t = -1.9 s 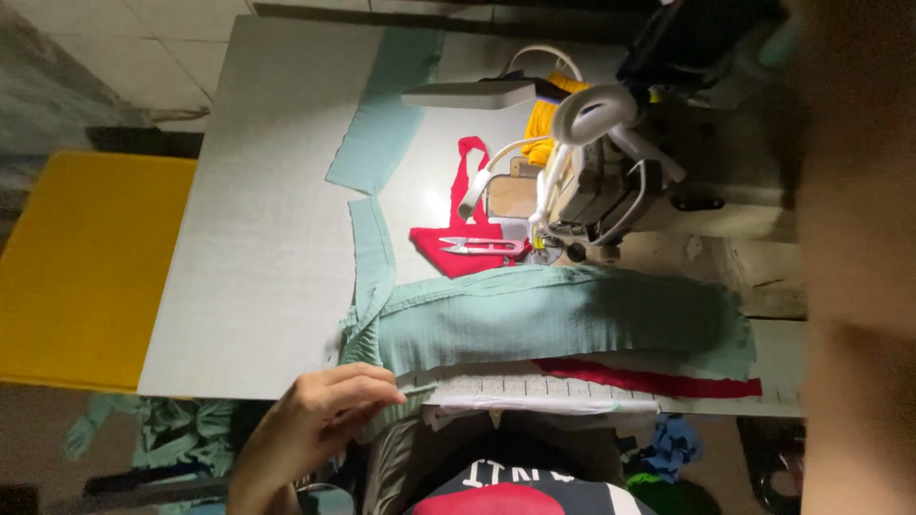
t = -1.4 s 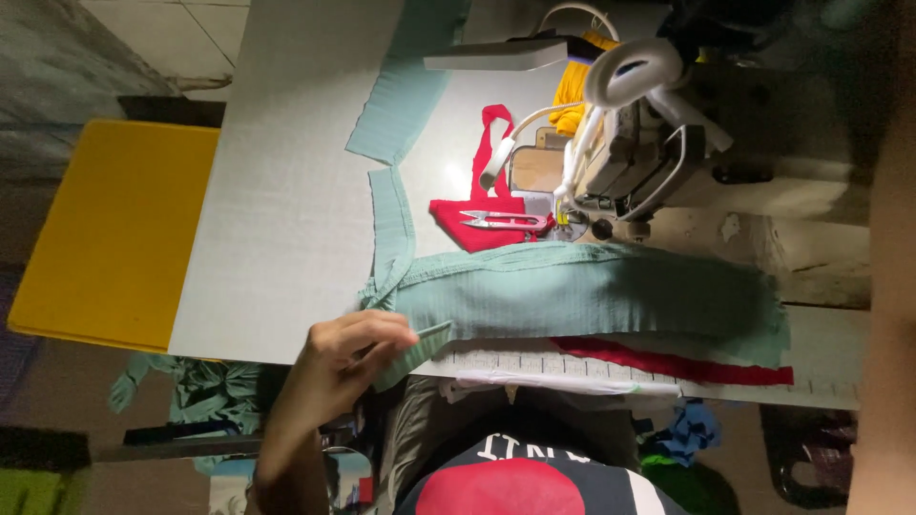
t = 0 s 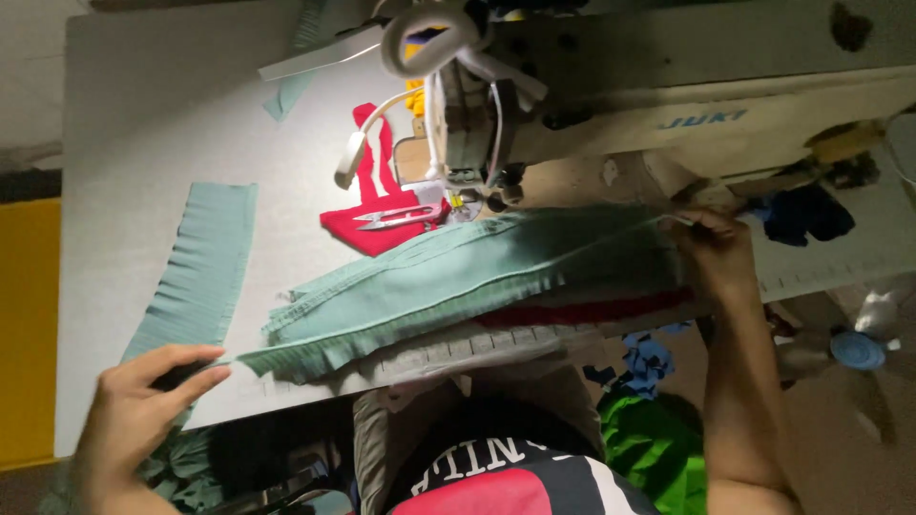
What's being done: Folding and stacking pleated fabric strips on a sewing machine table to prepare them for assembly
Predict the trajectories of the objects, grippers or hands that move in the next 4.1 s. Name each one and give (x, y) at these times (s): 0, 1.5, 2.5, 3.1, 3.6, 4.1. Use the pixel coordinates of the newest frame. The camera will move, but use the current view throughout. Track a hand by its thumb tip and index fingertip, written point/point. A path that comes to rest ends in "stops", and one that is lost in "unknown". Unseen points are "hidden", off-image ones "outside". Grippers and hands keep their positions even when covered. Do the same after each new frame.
pink thread snips: (396, 217) (396, 217) (244, 346) (220, 346) hidden hidden
green pleated fabric strip: (451, 308) (420, 283) (440, 275) stops
green pleated fabric strip: (193, 279) (173, 291) (141, 295) (129, 302) (166, 314) (472, 317)
green pleated fabric strip: (293, 86) (293, 86) (293, 86) (293, 86) (293, 86) (202, 269)
left hand: (224, 375)/(224, 356) (287, 336)/(260, 295) (215, 372)/(217, 365) (197, 370)/(204, 368) (256, 387)/(302, 410) (113, 467)/(122, 481)
right hand: (665, 225)/(669, 215) (563, 232)/(568, 214) (240, 344)/(271, 332) (234, 364)/(253, 339) (284, 408)/(307, 398) (787, 203)/(797, 187)

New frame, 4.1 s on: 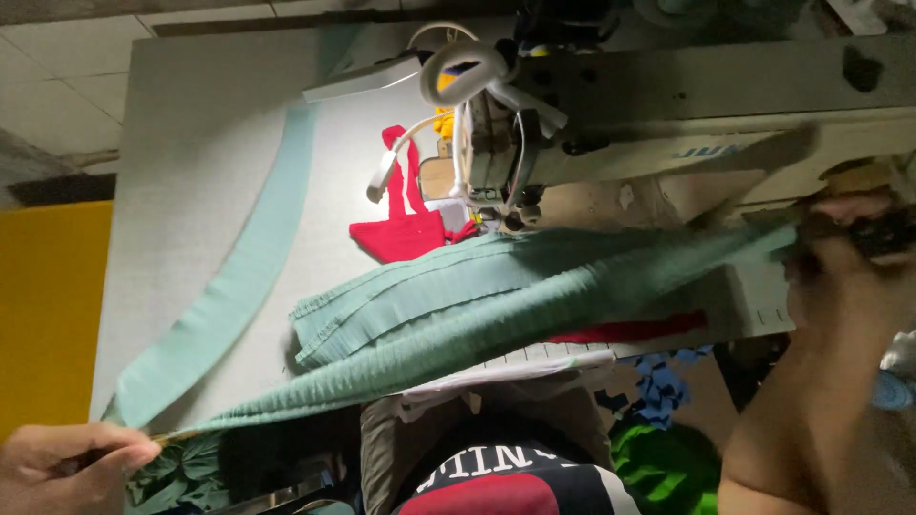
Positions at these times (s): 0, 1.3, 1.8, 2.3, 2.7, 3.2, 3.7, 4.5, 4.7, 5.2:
pink thread snips: hidden (328, 330) (294, 377) hidden hidden hidden hidden hidden hidden hidden
green pleated fabric strip: (494, 329) (503, 287) (503, 287) (503, 287) (503, 287) (503, 287) (503, 287) hidden hidden hidden
green pleated fabric strip: (236, 272) (274, 233) (299, 229) (294, 232) (299, 236) (310, 302) (464, 347) (512, 283) (501, 279) (481, 290)
green pleated fabric strip: (336, 50) (336, 50) (336, 50) (336, 50) (336, 50) (336, 50) (112, 331) (125, 342) (135, 334) (126, 328)
left hand: (150, 451)/(157, 465) (213, 356)/(220, 350) (242, 376)/(250, 380) (249, 391)/(265, 387) (263, 368)/(276, 345) (284, 243)/(302, 246) (211, 446)/(186, 456) (299, 345)/(284, 349) (299, 375)/(292, 363) (276, 348)/(277, 344)
right hand: (810, 233)/(820, 218) (327, 343)/(343, 324) (280, 403)/(304, 378) (293, 415)/(298, 378) (310, 431)/(311, 426) (354, 451)/(346, 440) (685, 306)/(696, 277) (675, 238)/(678, 228) unknown

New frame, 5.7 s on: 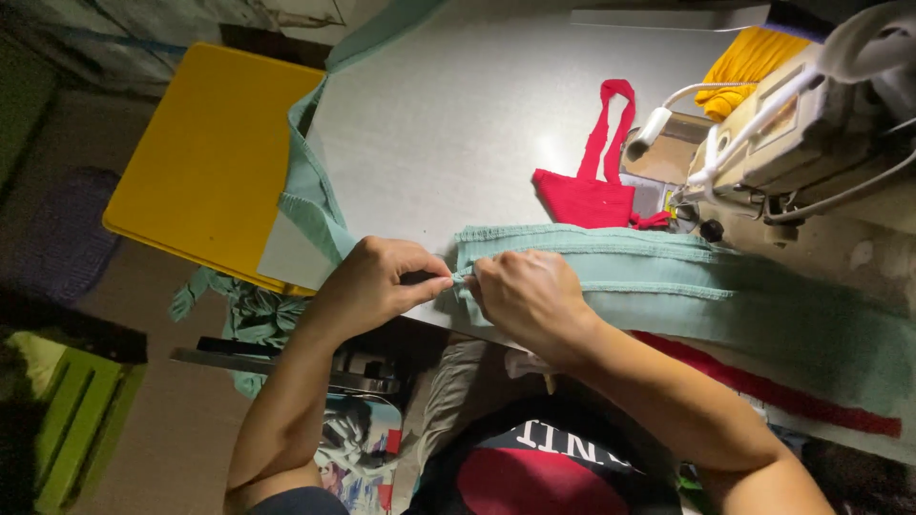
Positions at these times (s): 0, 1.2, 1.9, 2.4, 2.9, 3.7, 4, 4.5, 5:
green pleated fabric strip: (658, 303) (666, 287) (670, 279) (722, 302) (722, 302) hidden hidden hidden hidden
green pleated fabric strip: (308, 193) (359, 190) (353, 167) (368, 178) (611, 264) (621, 277) (635, 289) (624, 270) (651, 281)
green pleated fabric strip: (384, 29) (384, 29) (384, 29) (384, 29) (384, 29) (466, 96) (473, 112) (436, 91) (424, 117)
left hand: (447, 285)/(454, 279) (528, 327)/(510, 308) (511, 279)/(486, 240) (507, 300)/(524, 287) (341, 196)/(363, 164) (430, 248)/(445, 233) (432, 259)/(439, 245) (399, 215)/(405, 194) (398, 249)/(418, 237)
right hand: (476, 284)/(495, 292) (759, 317)/(771, 283) (769, 292)/(795, 270) (531, 335)/(546, 279) outside (882, 318)/(887, 307) (908, 302)/(910, 294) outside (913, 305)/(912, 310)

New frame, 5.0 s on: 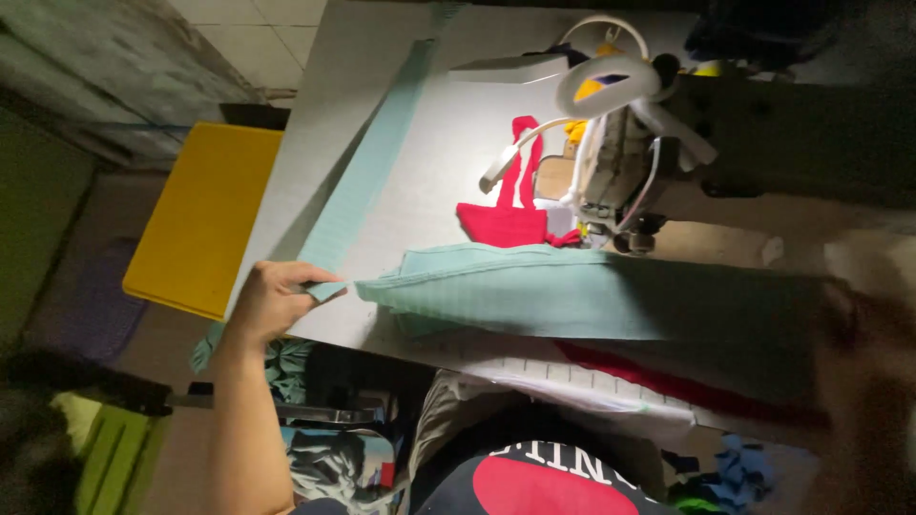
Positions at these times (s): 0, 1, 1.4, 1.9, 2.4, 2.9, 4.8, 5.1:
green pleated fabric strip: (594, 298) (591, 299) (592, 298) (526, 271) (526, 271) (526, 271) hidden hidden
green pleated fabric strip: (365, 172) (360, 182) (356, 179) (377, 189) (407, 227) (563, 318) (591, 303) (598, 306)
green pleated fabric strip: (447, 14) (447, 14) (447, 14) (447, 14) (447, 14) (295, 189) (334, 186) (336, 187)
left hand: (329, 292)/(345, 280) (352, 317)/(344, 309) (354, 318)/(343, 308) (377, 325)/(393, 302) (413, 338)/(430, 289) (307, 299)/(318, 276) (378, 282)/(375, 292) (383, 288)/(383, 289)
right hand: (818, 300)/(821, 305) (391, 297)/(396, 305) (383, 294)/(402, 300) (371, 341)/(371, 315) (597, 350)/(619, 333) (877, 340)/(867, 321) (824, 298)/(834, 324) (816, 311)/(816, 316)

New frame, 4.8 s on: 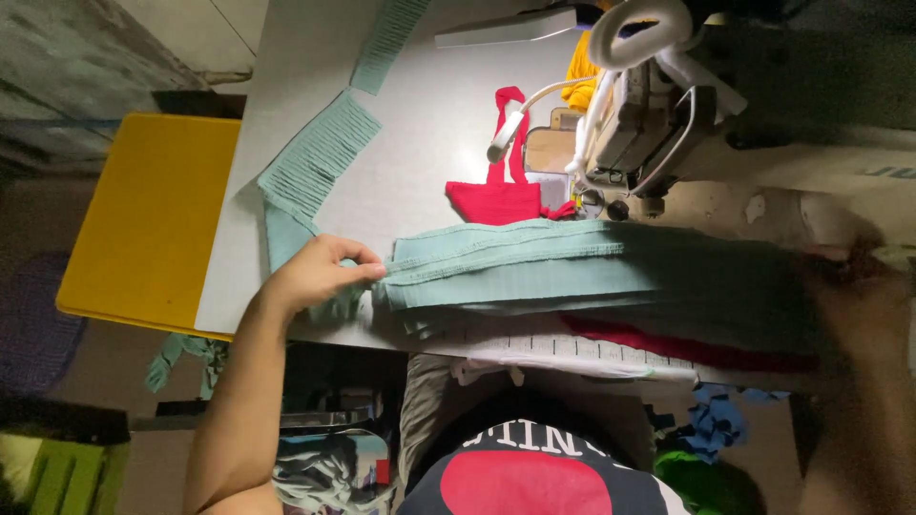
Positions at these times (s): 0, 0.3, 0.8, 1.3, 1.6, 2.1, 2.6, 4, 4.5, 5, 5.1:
pink thread snips: hidden hidden hidden hidden hidden (403, 300) hidden (521, 213) stops
green pleated fabric strip: (587, 275) (593, 274) (591, 277) (585, 286) (559, 283) (548, 285) (582, 264) stops
green pleated fabric strip: (308, 172) (309, 172) (316, 174) (322, 173) (318, 174) (304, 176) (300, 178) (380, 178) (375, 186) (360, 170) (366, 173)
left hand: (381, 269)/(378, 280) (387, 275)/(384, 277) (395, 272)/(385, 279) (354, 298)/(344, 309) (360, 292)/(360, 301) (365, 315)/(362, 303) (356, 307)/(359, 298) (351, 294)/(340, 260) (326, 295)/(329, 281) (379, 249)/(386, 235) (443, 264)/(441, 238)
right hand: (812, 248)/(823, 272) (809, 261)/(809, 266) (801, 257)/(806, 256) (808, 251)/(811, 251) (802, 253)/(831, 266) (390, 313)/(415, 302) (416, 277)/(434, 273) unknown

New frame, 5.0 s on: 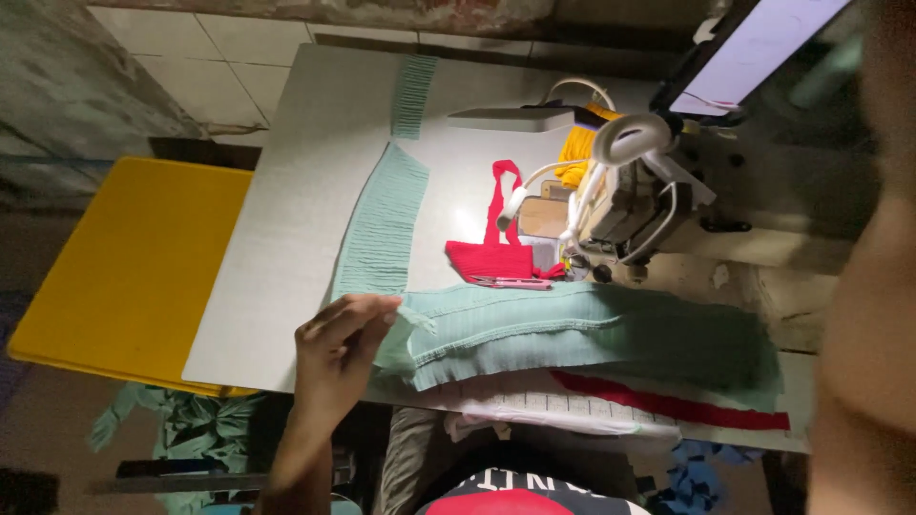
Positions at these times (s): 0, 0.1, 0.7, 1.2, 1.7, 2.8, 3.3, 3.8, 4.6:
pink thread snips: (510, 282) (510, 282) (510, 282) (510, 282) (510, 282) hidden hidden hidden (372, 326)
red fabric scrap: (491, 259) (491, 259) (491, 259) (491, 259) (491, 259) (471, 247) (395, 281) (432, 198) (451, 200)
green pleated fabric strip: (375, 243) (386, 250) (584, 397) (561, 352) (571, 344) (560, 329) stops
green pleated fabric strip: (414, 96) (414, 96) (369, 255) (327, 241) (364, 252) (375, 230) (372, 226) (366, 233) (385, 236)
left hand: (388, 316)/(395, 303) (449, 332)/(448, 309) (289, 413)/(277, 426) (296, 364)/(269, 387) (331, 350)/(334, 339) (357, 332)/(359, 327) (358, 333)/(363, 329) (348, 333)/(353, 331) (360, 350)/(356, 330)
right hand: (882, 3)/(845, 29) (664, 223)/(659, 186) (890, 360)/(886, 362) (802, 327)/(804, 324) (781, 313)/(784, 326) (503, 276)/(501, 264) (408, 310)/(414, 296) (446, 223)/(458, 217) (355, 353)/(401, 346)

